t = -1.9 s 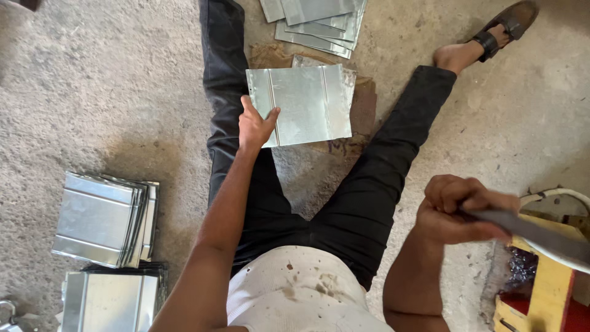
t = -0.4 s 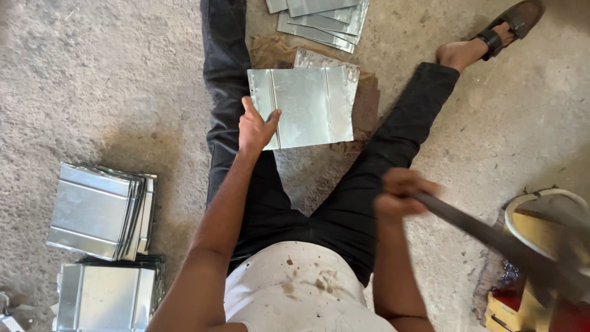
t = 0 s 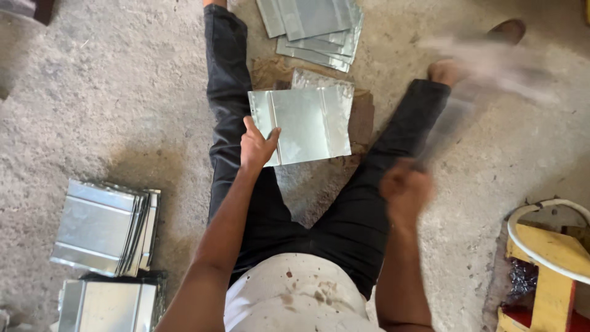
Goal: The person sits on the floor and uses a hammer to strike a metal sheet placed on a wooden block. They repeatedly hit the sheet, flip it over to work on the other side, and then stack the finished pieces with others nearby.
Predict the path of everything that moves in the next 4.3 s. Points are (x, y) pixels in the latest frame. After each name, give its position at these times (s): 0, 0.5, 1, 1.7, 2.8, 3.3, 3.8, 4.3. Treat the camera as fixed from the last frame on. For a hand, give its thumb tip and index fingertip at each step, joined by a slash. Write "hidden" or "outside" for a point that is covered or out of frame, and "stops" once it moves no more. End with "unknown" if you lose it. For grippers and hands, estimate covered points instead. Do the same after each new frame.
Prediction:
hammer: (452, 115) (348, 138) (473, 222) (459, 201) (517, 125) (363, 126) (355, 140) (507, 209)
right hand: (406, 160)/(393, 174) (351, 167)/(347, 181) (415, 209)/(395, 191) (402, 194)/(381, 180) (456, 174)/(430, 170) (366, 159)/(361, 172) (351, 165)/(352, 174) (418, 200)/(402, 177)

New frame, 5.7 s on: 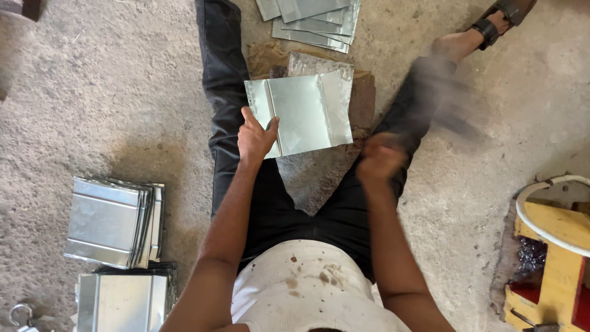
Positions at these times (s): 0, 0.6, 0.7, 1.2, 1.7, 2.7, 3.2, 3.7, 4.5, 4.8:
ribbed silver metal sheet: (299, 115) (299, 114) (300, 113) (301, 116) (297, 103) (295, 94) (293, 94) (292, 95) (290, 88) (276, 66)
hammer: (422, 120) (502, 166) (378, 108) (401, 94) (412, 90) (364, 127) (342, 134) (354, 125) (359, 136) (344, 138)
left hand: (278, 119)/(253, 114) (278, 119)/(254, 113) (279, 117)/(254, 112) (280, 121)/(254, 115) (276, 109)/(250, 102) (274, 99)/(248, 91) (273, 99)/(247, 91) (272, 100)/(245, 92) (267, 93)/(242, 89) (256, 97)/(239, 97)
right hand: (373, 146)/(369, 143) (413, 169)/(402, 147) (361, 138)/(358, 134) (377, 143)/(363, 147) (393, 155)/(376, 152) (361, 149)/(361, 141) (347, 147)/(350, 144) (356, 148)/(357, 144) (363, 155)/(355, 157) (347, 154)/(334, 156)

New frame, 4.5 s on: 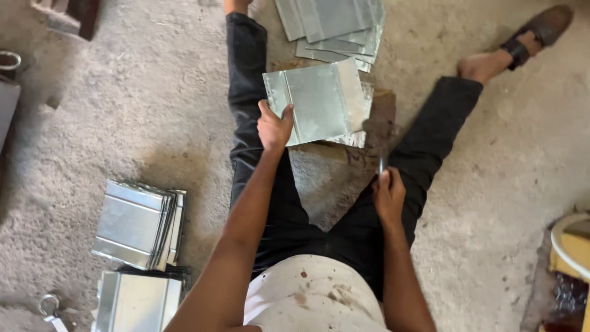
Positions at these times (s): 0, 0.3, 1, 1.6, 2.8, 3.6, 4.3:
ribbed silver metal sheet: (314, 102) (303, 81) (309, 79) (296, 70) (297, 103) (300, 114) (300, 110)
hammer: (382, 152) (366, 153) (382, 158) (381, 158) (377, 126) (376, 109) (357, 109)
left hand: (292, 106)/(269, 102) (281, 110)/(265, 108) (288, 77)/(270, 77) (290, 90)/(273, 77) (265, 111)/(253, 100) (271, 120)/(256, 103) (272, 114)/(256, 97)
right hand: (384, 171)/(377, 173) (368, 169)/(355, 171) (370, 164)/(369, 168) (371, 160)/(372, 163) (368, 147)/(370, 143) (373, 120)/(374, 117) (364, 120)/(369, 118)

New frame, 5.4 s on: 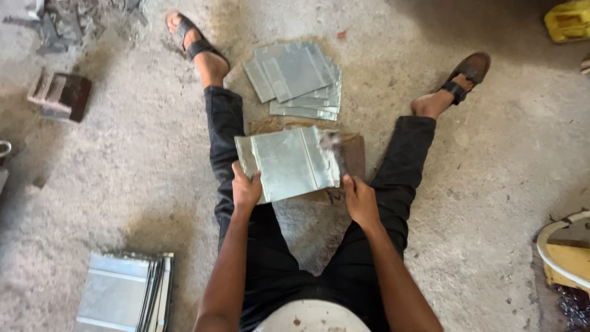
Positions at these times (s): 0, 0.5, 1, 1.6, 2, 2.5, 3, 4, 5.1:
ribbed silver metal sheet: (283, 164) (283, 155) (282, 149) (282, 153) (290, 176) (289, 176) (289, 154) (295, 146) (300, 145)
hammer: (341, 164) (345, 172) (357, 168) (354, 182) (360, 176) (340, 159) (355, 178) (347, 194) (395, 175)
left hand: (258, 170)/(243, 160) (259, 163)/(245, 152) (257, 162)/(243, 151) (258, 163)/(244, 152) (259, 181)/(247, 167) (260, 182)/(247, 169) (263, 160)/(248, 150) (273, 154)/(257, 144) (276, 152)/(256, 143)
right hand: (347, 176)/(349, 184) (347, 180)/(349, 184) (357, 188)/(358, 192) (356, 201)/(356, 206) (361, 193)/(359, 202) (347, 168)/(348, 175) (356, 190)/(355, 200) (353, 212)/(348, 228) (394, 209)/(383, 222)

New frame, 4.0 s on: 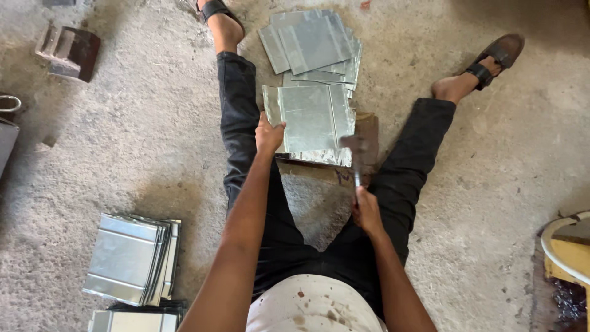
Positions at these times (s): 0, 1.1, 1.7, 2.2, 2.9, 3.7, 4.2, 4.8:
ribbed silver metal sheet: (307, 118) (313, 117) (311, 120) (313, 119) (312, 117) (313, 120) (313, 122) (313, 131)
hammer: (357, 171) (412, 154) (372, 158) (376, 170) (353, 160) (386, 140) (353, 156) (373, 160)
left hand: (285, 124)/(269, 113) (288, 122)/(267, 111) (284, 123)/(267, 112) (287, 125)/(271, 117) (288, 124)/(271, 116) (288, 130)/(269, 118) (289, 128)/(272, 120) (288, 135)/(270, 126)
right hand: (362, 189)/(354, 204) (406, 188)/(394, 199) (377, 186)/(368, 198) (373, 193)/(371, 192) (363, 179)/(360, 186) (389, 174)/(377, 184) (353, 175)/(355, 182) (367, 181)/(365, 186)

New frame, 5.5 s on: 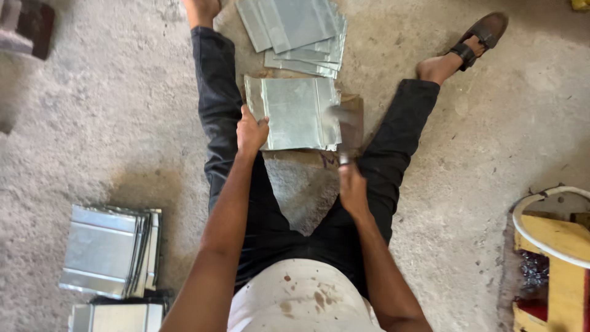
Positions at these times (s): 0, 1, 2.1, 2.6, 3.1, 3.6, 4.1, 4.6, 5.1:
ribbed silver metal sheet: (293, 113) (291, 126) (290, 132) (291, 135) (292, 135) (295, 138) (294, 137) (295, 133) (296, 138)
hammer: (345, 140) (464, 148) (332, 145) (378, 163) (516, 229) (446, 135) (333, 141) (359, 147) (514, 233)
left hand: (265, 119)/(247, 109) (264, 132)/(245, 122) (264, 136)/(246, 127) (264, 141)/(247, 134) (265, 142)/(247, 133) (267, 143)/(251, 135) (266, 140)/(250, 132) (268, 140)/(250, 134) (269, 145)/(252, 137)
right hand: (343, 166)/(341, 166) (434, 189)/(405, 180) (338, 165)/(334, 177) (363, 180)/(354, 176) (459, 219)/(437, 189) (422, 176)/(396, 174) (345, 167)/(346, 169) (349, 164)/(347, 166) (453, 220)/(437, 189)

